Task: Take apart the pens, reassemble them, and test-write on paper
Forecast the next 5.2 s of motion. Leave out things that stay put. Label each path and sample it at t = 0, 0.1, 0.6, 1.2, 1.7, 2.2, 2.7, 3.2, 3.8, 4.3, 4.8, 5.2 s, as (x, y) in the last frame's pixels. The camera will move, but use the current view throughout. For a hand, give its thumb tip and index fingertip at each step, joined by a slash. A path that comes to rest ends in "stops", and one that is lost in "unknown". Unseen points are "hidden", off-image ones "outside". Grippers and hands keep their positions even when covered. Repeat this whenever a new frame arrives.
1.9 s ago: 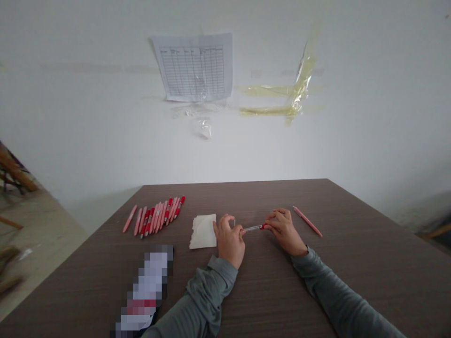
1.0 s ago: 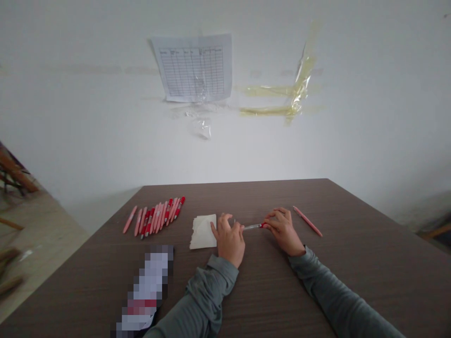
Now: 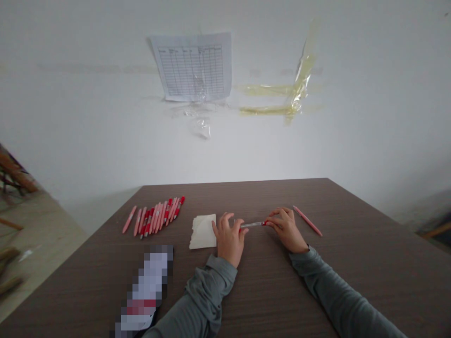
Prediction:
left hand: (244, 229)/(243, 224) (243, 229)/(244, 227) (243, 227)/(242, 226) (243, 228)/(243, 229) (241, 229)/(243, 228) (242, 229)/(242, 227) (242, 227)/(241, 229) (243, 230)/(242, 226) (239, 228)/(240, 228) (246, 236)/(245, 234) stops

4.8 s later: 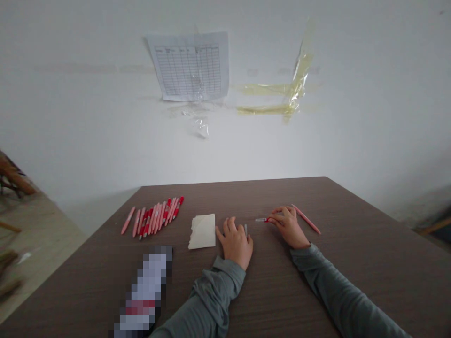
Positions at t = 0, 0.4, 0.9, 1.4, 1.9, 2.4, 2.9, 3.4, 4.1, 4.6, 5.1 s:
red and silver upper pen barrel: (266, 220) (266, 220) (266, 219) (265, 220) (265, 220) (265, 220) (266, 220) (265, 221) (267, 225) (267, 226) (268, 229)
left hand: (247, 237)/(244, 233) (247, 236)/(243, 231) (248, 236)/(243, 232) (247, 236)/(243, 232) (247, 236)/(243, 232) (247, 236)/(243, 232) (247, 236)/(243, 232) (250, 231)/(246, 228) (255, 233)/(254, 230) (258, 235)/(257, 233) (257, 236)/(257, 233)
right hand: (270, 219)/(267, 219) (269, 219)/(267, 219) (269, 219)/(267, 219) (269, 219)/(267, 220) (269, 219)/(267, 220) (269, 219)/(266, 219) (269, 219)/(266, 219) (269, 220)/(266, 220) (268, 225)/(268, 223) (269, 224)/(269, 224) (271, 227)/(272, 228)

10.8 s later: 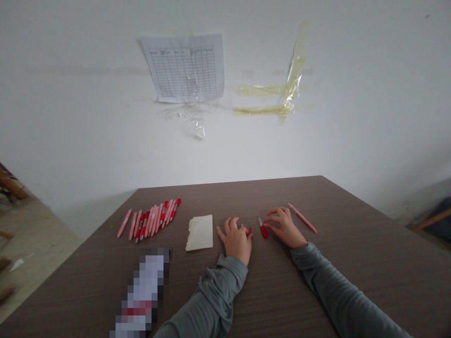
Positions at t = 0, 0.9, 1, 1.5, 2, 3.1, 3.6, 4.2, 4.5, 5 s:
left hand: (250, 236)/(248, 234) (248, 236)/(246, 232) (247, 235)/(244, 232) (238, 233)/(237, 231) (227, 227)/(224, 226) (216, 228)/(213, 220) stops
right hand: (266, 224)/(263, 223) (262, 223)/(257, 225) (261, 223)/(256, 224) (260, 223)/(255, 227) (261, 224)/(254, 226) (271, 222)/(261, 215) (267, 221)/(257, 221) (263, 227)/(256, 230) (261, 228)/(256, 231) (263, 223)/(261, 223)

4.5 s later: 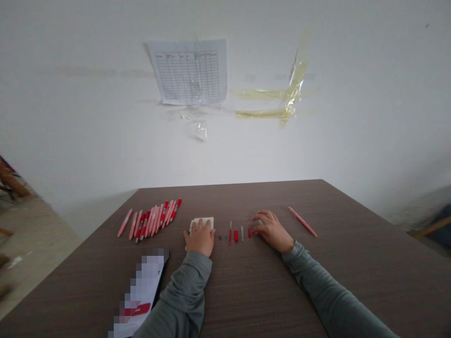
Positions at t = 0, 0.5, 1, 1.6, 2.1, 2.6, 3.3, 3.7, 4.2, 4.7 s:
left hand: (213, 229)/(210, 222) (211, 227)/(209, 220) (239, 232)/(237, 227) (248, 237)/(245, 233) (245, 234)/(244, 234) (242, 230)/(243, 229) stops
right hand: (257, 231)/(252, 234) (259, 226)/(257, 226) (257, 222)/(255, 222) (259, 221)/(257, 220) (260, 221)/(258, 221) (258, 224)/(256, 225) (257, 227)/(256, 228) (256, 229)/(256, 229) stops

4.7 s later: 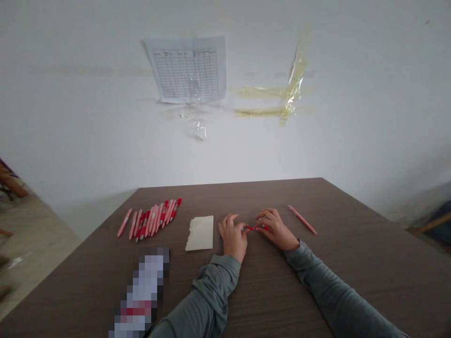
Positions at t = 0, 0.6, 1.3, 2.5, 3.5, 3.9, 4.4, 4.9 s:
right hand: (257, 228)/(256, 229) (258, 226)/(257, 228) (259, 225)/(258, 228) (259, 225)/(256, 225) (263, 226)/(267, 226) (265, 223)/(267, 225) (266, 224)/(265, 223) (265, 225)/(264, 223)

